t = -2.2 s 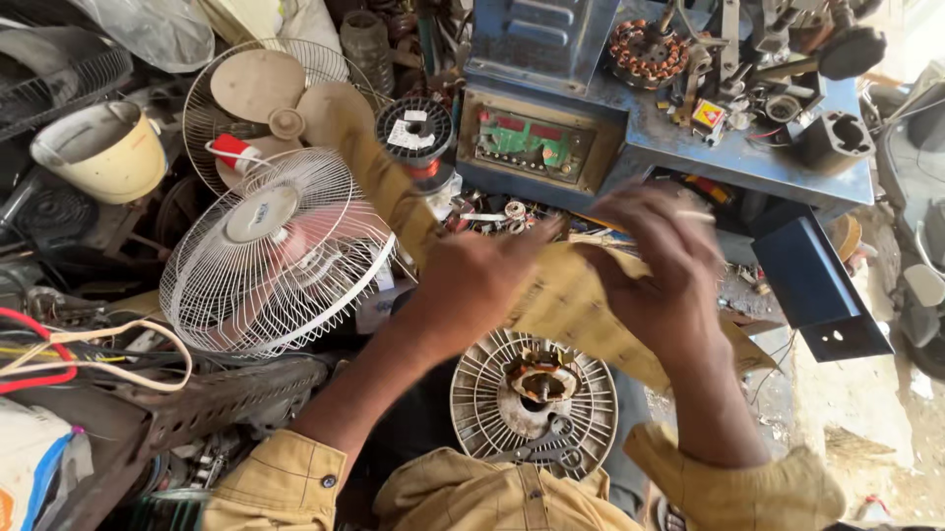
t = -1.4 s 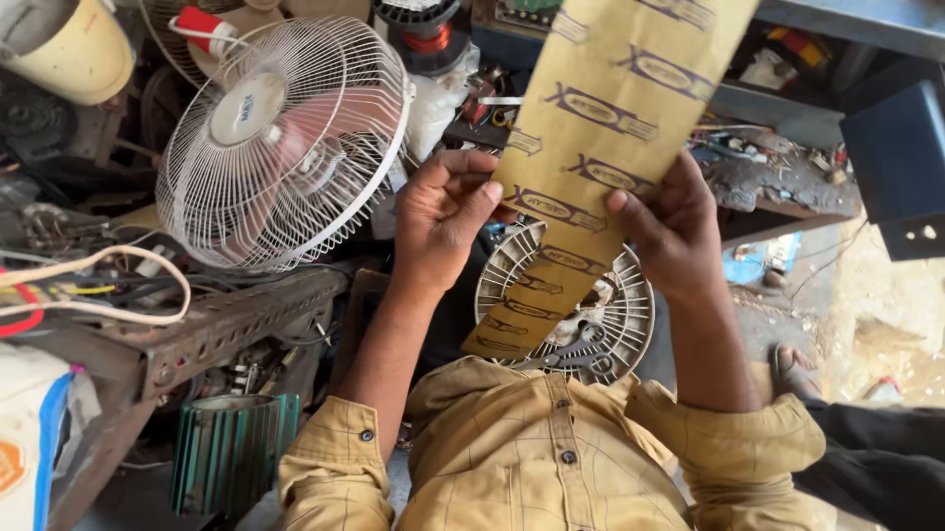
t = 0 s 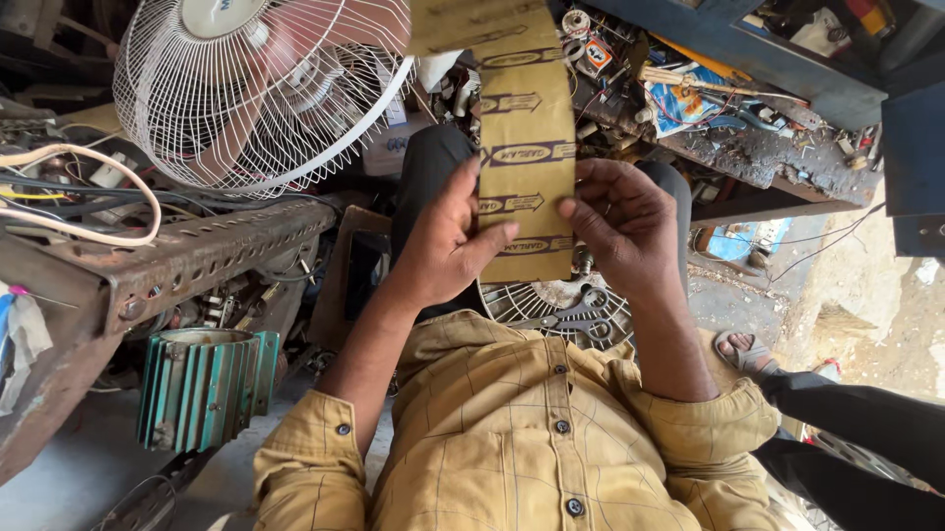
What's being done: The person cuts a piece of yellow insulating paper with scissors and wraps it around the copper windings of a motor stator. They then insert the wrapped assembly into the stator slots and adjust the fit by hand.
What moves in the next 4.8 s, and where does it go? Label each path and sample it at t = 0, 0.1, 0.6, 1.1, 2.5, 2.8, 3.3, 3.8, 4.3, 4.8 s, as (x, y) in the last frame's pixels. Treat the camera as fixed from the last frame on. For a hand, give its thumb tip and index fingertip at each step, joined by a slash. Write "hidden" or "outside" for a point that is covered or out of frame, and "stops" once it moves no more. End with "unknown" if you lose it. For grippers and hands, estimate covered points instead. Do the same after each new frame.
long yellow insulating paper sheet: (524, 125) (516, 122) (466, 12) (520, 187) (459, 119) (478, 123) (491, 131) (496, 134) (494, 131) (498, 121)
grey-handled scissors: (573, 317) (573, 317) hidden hidden (557, 319) (570, 324) (526, 309) (527, 293) (524, 295) (531, 287)
left hand: (513, 226)/(506, 155) (511, 237)/(504, 166) (448, 151)/(395, 77) (418, 202)/(443, 182) (437, 201)/(432, 148) (446, 215)/(438, 154) (456, 214)/(448, 154) (462, 216)/(453, 157) (460, 219)/(452, 159) (469, 235)/(470, 178)
right hand: (565, 205)/(571, 170) (558, 208)/(563, 169) (494, 286)/(465, 256) (522, 274)/(511, 226) (576, 337)/(560, 312) (583, 338)/(562, 313) (547, 369)/(526, 292) (542, 356)/(521, 287) (536, 355)/(526, 286) (532, 347)/(520, 284)

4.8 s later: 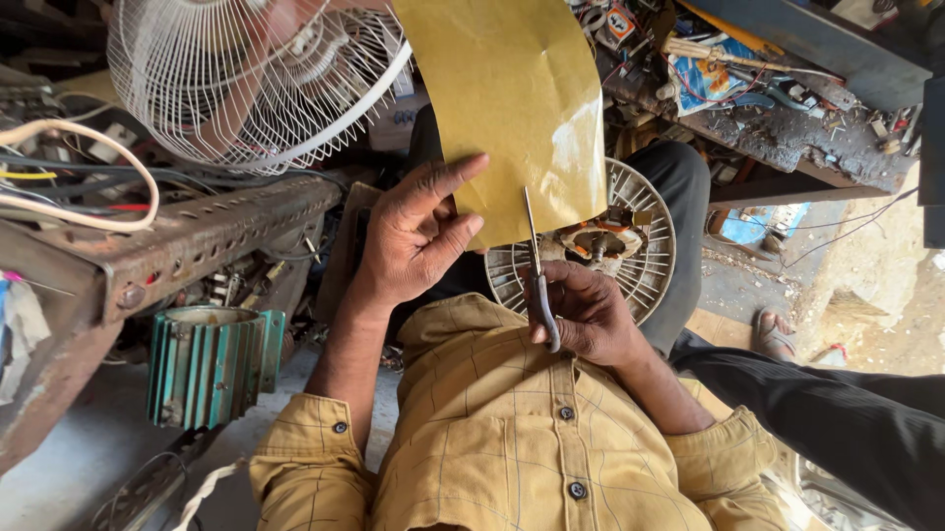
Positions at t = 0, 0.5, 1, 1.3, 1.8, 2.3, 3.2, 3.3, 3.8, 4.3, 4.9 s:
long yellow insulating paper sheet: (509, 103) (502, 89) (513, 77) (480, 97) (444, 100) (399, 85) (402, 88) (398, 84) (427, 76) (436, 62) (455, 69)
grey-handled scissors: (539, 277) (533, 276) (528, 268) (526, 318) (473, 271) (425, 230) (414, 218) (415, 217) (417, 207) (417, 202) (414, 214)
left hand: (477, 222)/(479, 163) (475, 223)/(476, 162) (485, 230)/(468, 140) (427, 176)/(415, 101) (387, 185)/(389, 154) (334, 156)/(303, 117) (332, 146)/(313, 122) (334, 144)/(313, 122) (357, 154)/(342, 127) (368, 157)/(349, 125) (392, 155)/(386, 154)
right hand: (539, 337)/(528, 273) (530, 330)/(522, 270) (522, 319)/(520, 259) (534, 374)/(515, 308) (493, 322)/(459, 273) (458, 280)/(414, 230) (434, 274)/(400, 214) (430, 270)/(400, 211) (430, 262)/(401, 196) (429, 256)/(403, 190) (431, 267)/(406, 206)

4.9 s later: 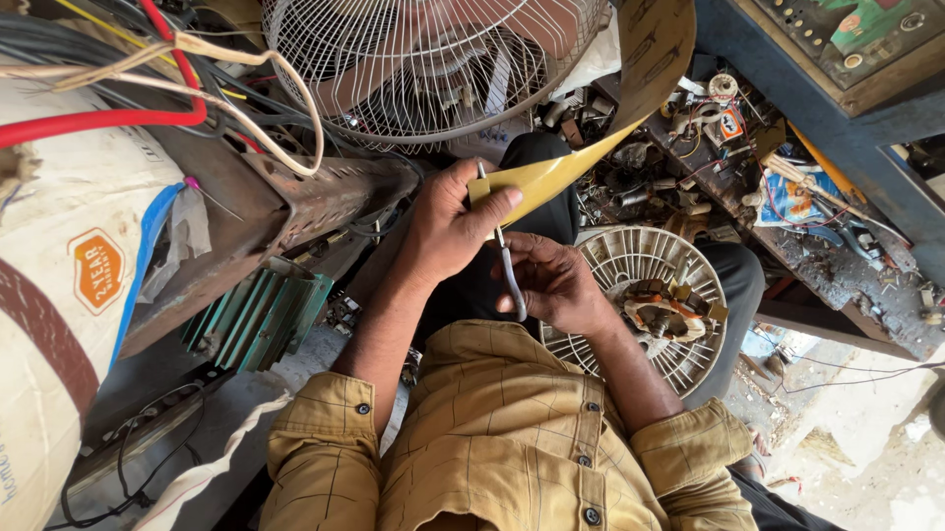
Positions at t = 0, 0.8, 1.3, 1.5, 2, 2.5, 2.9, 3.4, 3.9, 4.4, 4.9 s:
long yellow insulating paper sheet: (605, 142) (552, 145) (552, 144) (552, 143) (564, 153) (567, 149) (575, 146) (596, 145) (636, 137) (617, 97) (655, 179)
grey-handled scissors: (503, 251) (527, 277) (524, 271) (520, 266) (512, 259) (517, 258) (521, 255) (520, 249) (519, 242) (525, 257) (581, 318)
small yellow insulating paper piece: (478, 192) hidden hidden hidden hidden hidden (444, 162) (454, 176) (456, 182) hidden hidden
small yellow insulating paper piece: hidden hidden hidden hidden hidden hidden hidden hidden (504, 206) (485, 203) (539, 290)
left hand: (515, 196)/(506, 191) (480, 161)/(476, 146) (477, 154)/(476, 141) (479, 152)/(480, 142) (490, 158)/(490, 143) (496, 159)/(496, 141) (483, 157)/(483, 132) (490, 172)/(489, 154) (493, 177)/(493, 162) (469, 181)/(462, 168) (570, 304)/(578, 299)
right hand: (503, 306)/(498, 241) (552, 335)/(516, 277) (551, 316)/(509, 269) (540, 323)/(504, 264) (516, 316)/(505, 253) (534, 316)/(505, 252) (526, 312)/(510, 250) (516, 306)/(512, 238) (514, 298)/(514, 231) (499, 286)/(504, 222) (618, 384)/(617, 384)

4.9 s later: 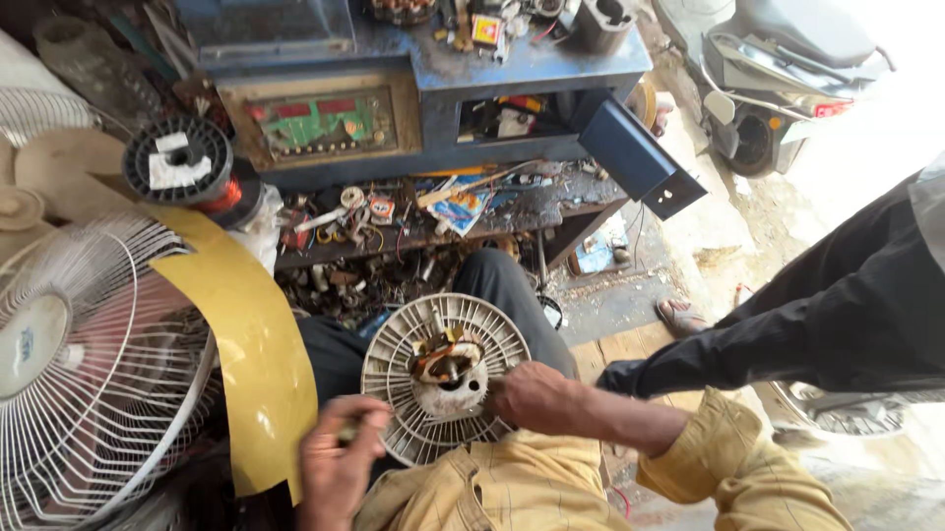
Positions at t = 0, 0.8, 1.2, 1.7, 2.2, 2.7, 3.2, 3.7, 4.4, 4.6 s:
grey-handled scissors: (364, 419) (484, 390) stops
small yellow insulating paper piece: hidden hidden hidden (458, 370) (459, 360) (446, 344) (445, 342) (445, 343) (450, 339) hidden
small yellow insulating paper piece: (347, 434) (428, 445) hidden hidden hidden hidden hidden hidden (428, 443) (428, 443)
left hand: (380, 416)/(380, 407) (461, 434)/(454, 425) (476, 440)/(470, 434) (447, 381)/(440, 369) (467, 376)/(449, 353) (453, 373)/(443, 343) (453, 366)/(440, 337) (451, 365)/(422, 327) (446, 335)/(446, 302) (452, 350)/(468, 333)
right hand: (491, 411)/(494, 410) (479, 351)/(470, 336) (469, 347)/(468, 322) (478, 382)/(477, 368) (475, 369)/(471, 353) (470, 377)/(467, 344) (473, 374)/(472, 337) (462, 358)/(468, 317) (459, 370)/(458, 345) (460, 369)/(457, 343)

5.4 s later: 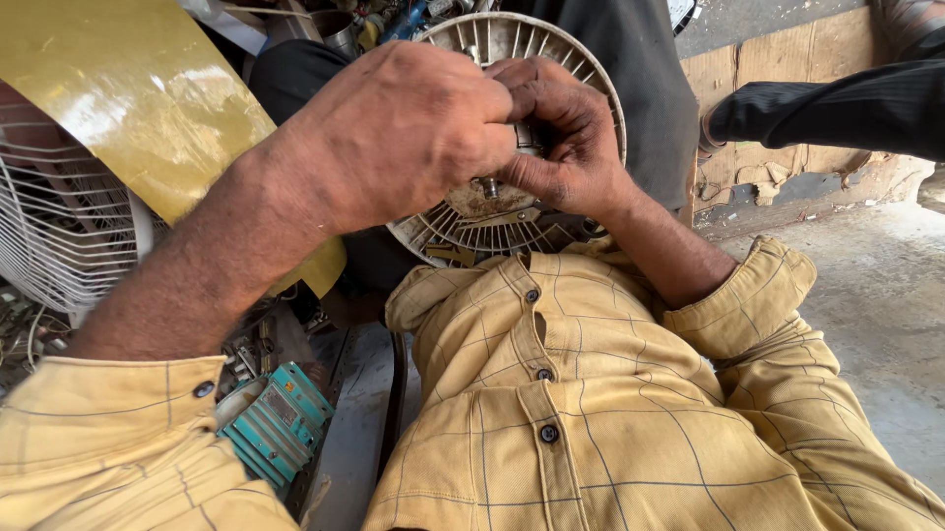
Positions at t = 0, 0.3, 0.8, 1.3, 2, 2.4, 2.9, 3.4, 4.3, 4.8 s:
motor stator with copper windings and shaft: (517, 140) (524, 148) (478, 145) (470, 150) (469, 148) (462, 149) (462, 148) (464, 148) (477, 172) (465, 104)
small yellow insulating paper piece: hidden hidden (479, 138) (435, 149) (432, 152) (429, 152) (429, 147) hidden hidden hidden
small yellow insulating paper piece: (450, 255) (450, 255) (450, 255) (467, 220) (496, 156) (493, 157) (495, 155) (486, 143) hidden hidden
left hand: (483, 138)/(469, 148) (475, 163)/(464, 161) (444, 240)/(443, 233) (487, 252)/(481, 230) (495, 171)/(472, 145) (496, 170)/(466, 137) (492, 168)/(473, 144) (473, 141)/(422, 90) (506, 149)/(492, 148) (491, 187)/(478, 181)
right hand: (487, 170)/(491, 123) (491, 160)/(491, 118) (520, 149)/(507, 107) (522, 211)/(530, 157) (521, 176)/(522, 147) (513, 180)/(521, 123) (513, 167)/(521, 109) (499, 161)/(521, 73) (500, 177)/(512, 78) (512, 179)/(508, 102)

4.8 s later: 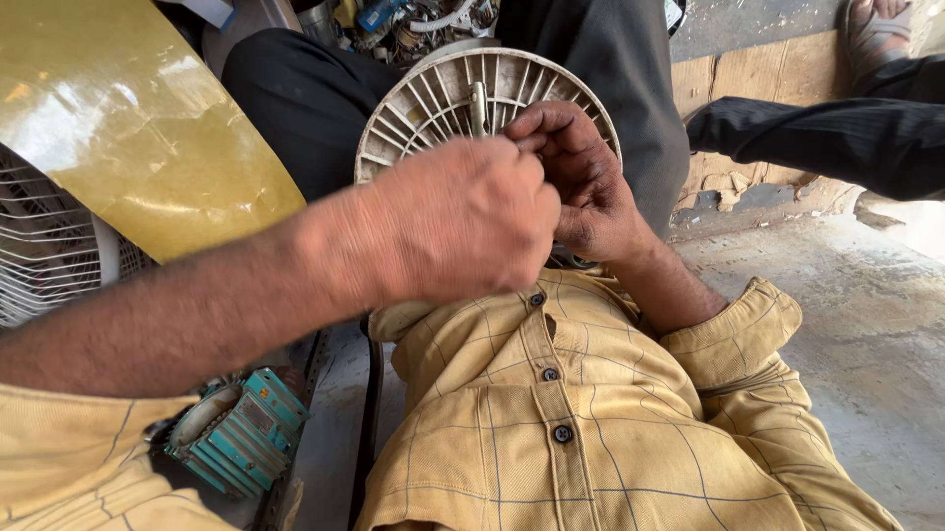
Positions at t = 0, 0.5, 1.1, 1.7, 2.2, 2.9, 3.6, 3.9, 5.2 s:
motor stator with copper windings and shaft: (484, 139) (486, 192) (481, 182) (482, 183) (485, 185) (490, 186) (501, 182) (513, 186) (485, 191)
left hand: (504, 223)/(492, 216) (496, 214)/(477, 108) (520, 219)/(464, 104) (492, 233)/(441, 194) (493, 234)/(450, 201) (501, 224)/(489, 189) (503, 201)/(510, 174) (495, 215)/(478, 187) (457, 215)/(440, 200)
right hand: (525, 216)/(525, 135) (521, 221)/(530, 185) (531, 201)/(536, 172) (518, 199)/(527, 174) (514, 201)/(531, 177) (520, 202)/(524, 178) (531, 189)/(550, 171) (541, 186)/(547, 169) (443, 158)/(419, 137)

